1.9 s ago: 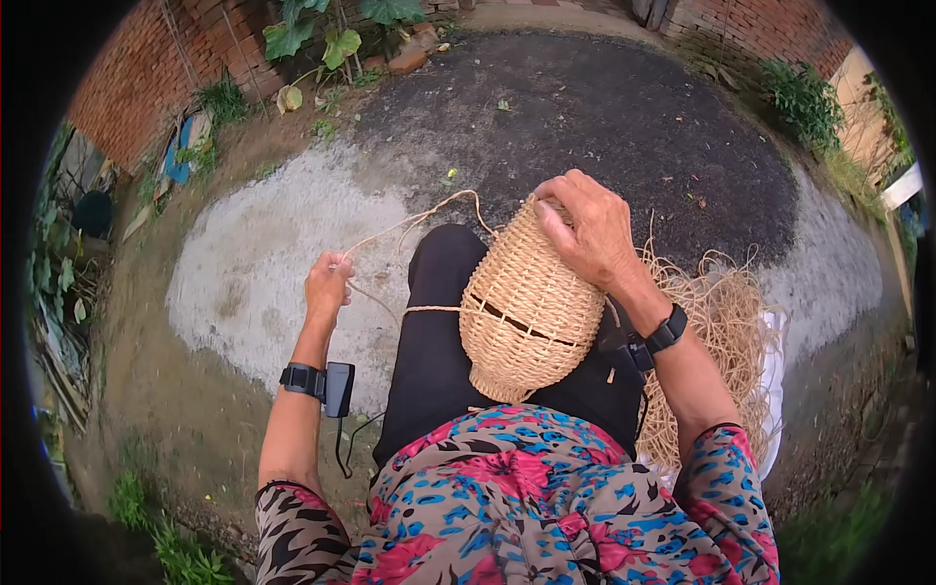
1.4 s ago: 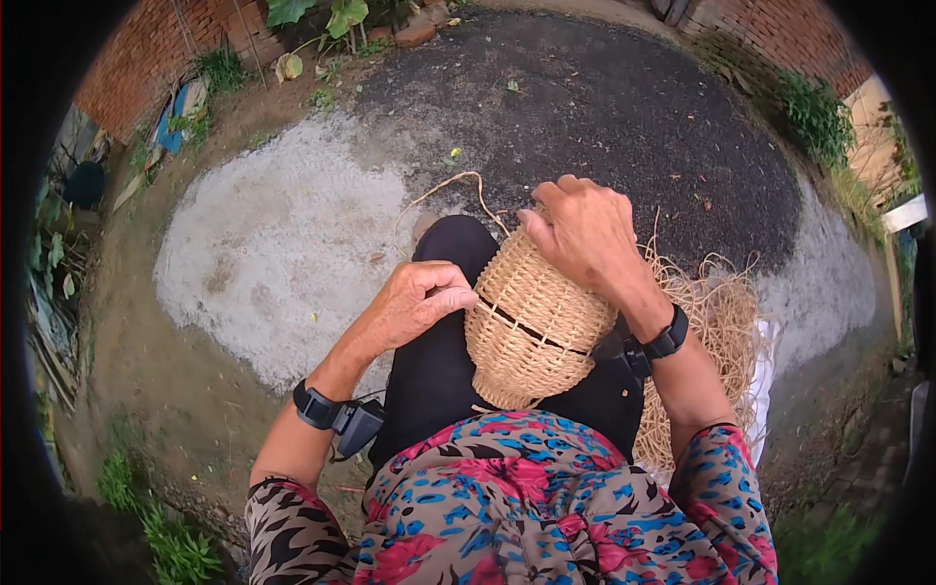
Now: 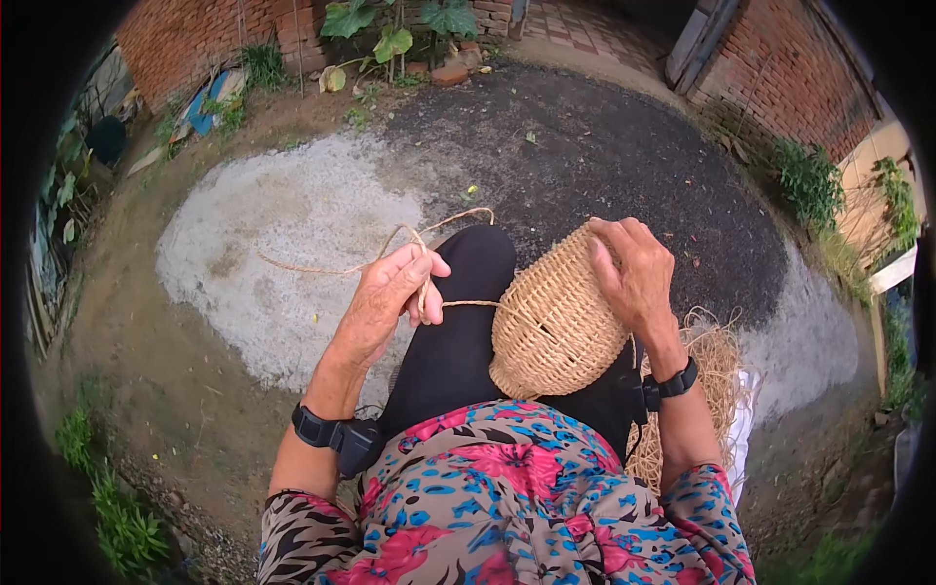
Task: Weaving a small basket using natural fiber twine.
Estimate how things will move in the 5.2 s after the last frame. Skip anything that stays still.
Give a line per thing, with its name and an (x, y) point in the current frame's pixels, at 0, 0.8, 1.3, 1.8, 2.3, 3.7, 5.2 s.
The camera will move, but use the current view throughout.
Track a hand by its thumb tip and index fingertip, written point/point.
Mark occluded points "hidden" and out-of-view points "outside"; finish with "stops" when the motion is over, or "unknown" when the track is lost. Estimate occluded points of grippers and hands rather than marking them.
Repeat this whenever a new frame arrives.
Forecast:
woven straw basket: (565, 314) (568, 311) (567, 315) (567, 320) (580, 321) (579, 330) (569, 326)
natural fiber twine strand: (417, 256) (471, 277) (479, 269) (486, 270) (506, 261) (561, 423) (470, 308)
left hand: (425, 255)/(437, 269) (513, 300)/(511, 306) (516, 305)/(508, 302) (510, 305)/(503, 305) (535, 318)/(521, 320) (522, 328)/(520, 315) (427, 290)/(420, 277)
right hand: (598, 245)/(599, 229) (596, 243)/(599, 228) (591, 240)/(594, 228) (576, 237)/(581, 229) (608, 240)/(609, 230) (623, 257)/(623, 247) (605, 245)/(605, 245)

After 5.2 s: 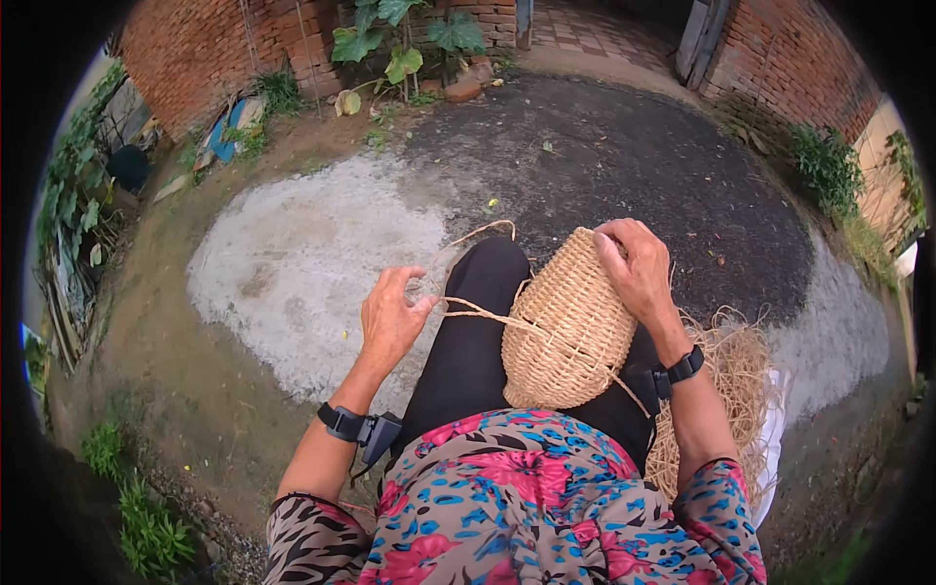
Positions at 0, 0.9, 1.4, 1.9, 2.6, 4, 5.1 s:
natural fiber twine strand: (475, 310) (500, 318) (461, 325) (477, 326) (441, 301) (489, 292) (484, 289)
left hand: (433, 295)/(427, 283) (488, 328)/(487, 312) (456, 307)/(446, 322) (466, 316)/(464, 329) (389, 270)/(405, 252) (540, 350)/(530, 340) (521, 328)/(517, 325)
right hand: (601, 237)/(603, 238) (557, 234)/(570, 223) (560, 247)/(563, 239) (585, 252)/(580, 229) (606, 259)/(600, 235) (622, 261)/(622, 240) (602, 262)/(606, 244)

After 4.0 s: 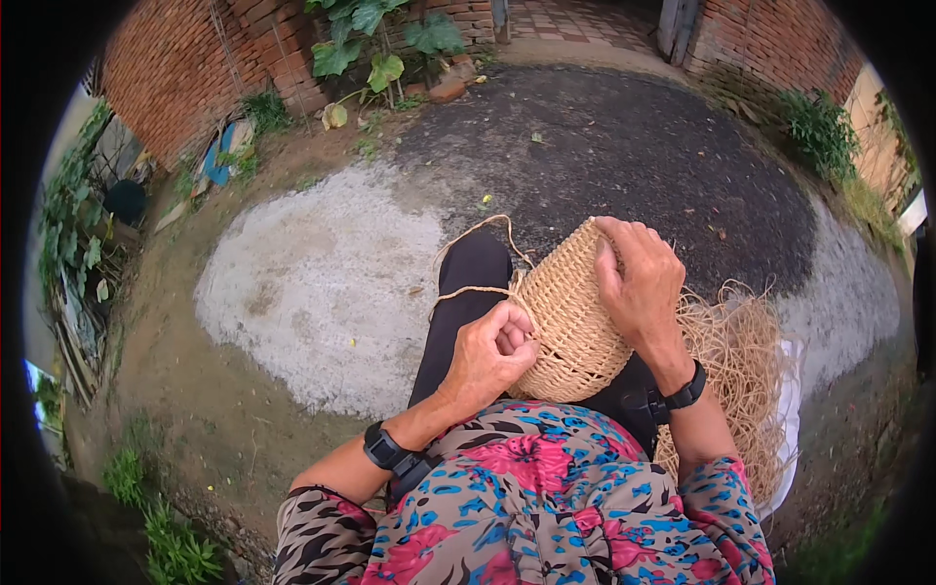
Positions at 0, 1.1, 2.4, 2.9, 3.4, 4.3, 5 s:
woven straw basket: (575, 314) (564, 309) (556, 310) (554, 306) (553, 303) (561, 312) (614, 339)
natural fiber twine strand: (480, 290) (476, 287) (505, 349) (472, 295) (434, 274) (463, 333) (534, 376)
left hand: (534, 342)/(523, 333) (515, 322)/(511, 319) (519, 321)/(505, 320) (415, 249)/(421, 249) (381, 203)/(392, 198) (523, 243)/(527, 242) (533, 397)/(533, 308)
right hand: (605, 246)/(603, 225) (586, 249)/(588, 230) (567, 232)/(563, 214) (575, 231)/(569, 212) (588, 228)/(574, 211) (622, 290)/(615, 260) (696, 279)/(693, 263)

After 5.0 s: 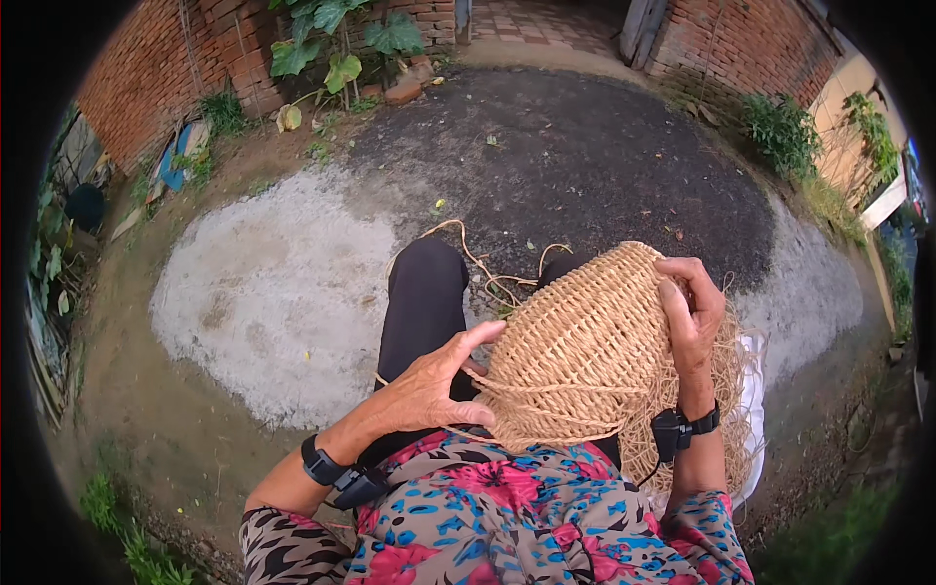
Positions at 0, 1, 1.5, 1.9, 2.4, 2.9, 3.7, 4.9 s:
woven straw basket: (579, 348) (525, 333) (522, 314) (552, 311) (547, 311) (551, 309) (507, 307) (509, 306)
natural fiber twine strand: (497, 386) (395, 276) (437, 364) (437, 364) (437, 364) (437, 364) (437, 364) (546, 283)
left hand: (499, 410)/(494, 318) (372, 330)/(380, 307) (489, 283)/(480, 268) (542, 397)/(574, 390) (523, 366)/(522, 301) (516, 347)/(507, 271) (475, 284)/(454, 266) (461, 305)/(455, 292)
right hand: (661, 285)/(658, 269) (510, 255)/(524, 264) (611, 255)/(586, 269) (658, 280)/(613, 275) (652, 283)/(609, 282) (655, 260)/(608, 264) (542, 272)/(556, 249) (599, 265)/(605, 280)

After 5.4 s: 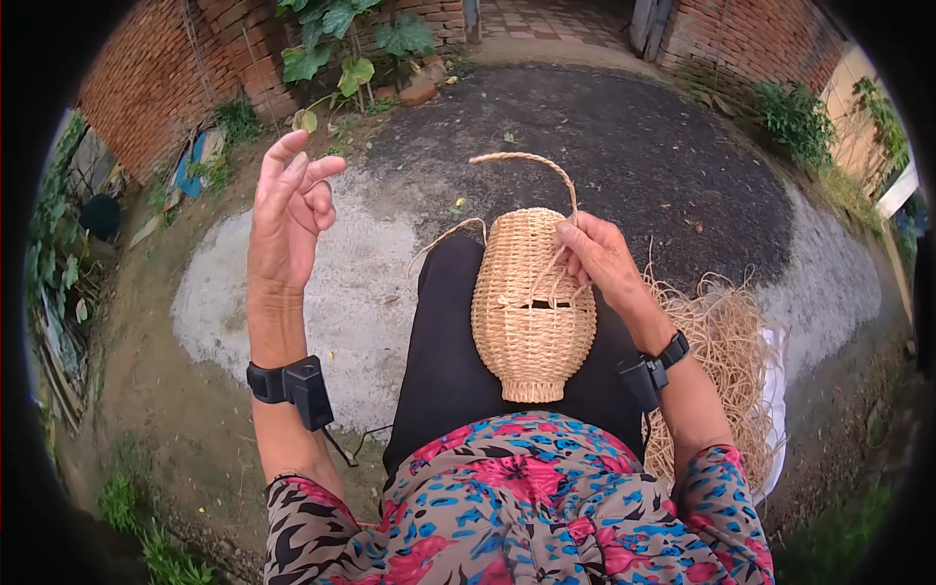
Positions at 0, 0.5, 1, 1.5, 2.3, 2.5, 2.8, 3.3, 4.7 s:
natural fiber twine strand: (563, 183) (594, 262) (599, 271) (578, 276) (556, 287) (550, 290) (562, 280) (544, 303) (557, 299)
left hand: (327, 169)/(336, 151) (496, 305)/(496, 296) (502, 306)/(495, 298) (506, 317)/(498, 301) (449, 292)/(447, 285) (458, 296)/(459, 291) (523, 313)/(529, 302) (502, 295)/(510, 287) (535, 286)/(535, 278)
right hand: (563, 229)/(561, 250) (540, 302)/(537, 292) (535, 305)/(519, 287) (550, 297)/(541, 285) (550, 311)/(548, 303) (559, 309)/(559, 304) (579, 297)/(578, 285) (580, 302)/(569, 290) (585, 278)/(578, 267)

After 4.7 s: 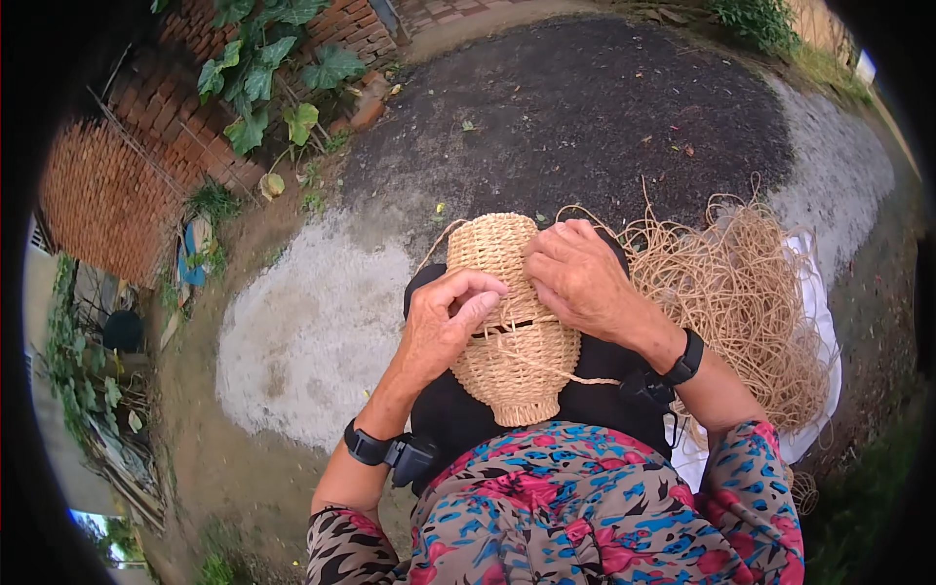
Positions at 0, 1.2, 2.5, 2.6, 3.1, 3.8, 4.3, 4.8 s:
natural fiber twine strand: (519, 310) (572, 291) (543, 265) (533, 272) (308, 258) (468, 325) (477, 314) (481, 307)
left hand: (492, 304)/(492, 294) (501, 326)/(508, 308) (478, 290)/(498, 263) (470, 290)/(484, 265) (328, 295)/(331, 293) (470, 330)/(465, 322) (489, 319)/(487, 306) (497, 314)/(498, 313)
right hand: (544, 277)/(532, 269) (593, 295)/(572, 305) (492, 308)/(500, 283) (488, 307)/(493, 271) (504, 318)/(480, 311) (481, 319)/(489, 322) (491, 295)/(500, 302) (496, 309)/(518, 298)

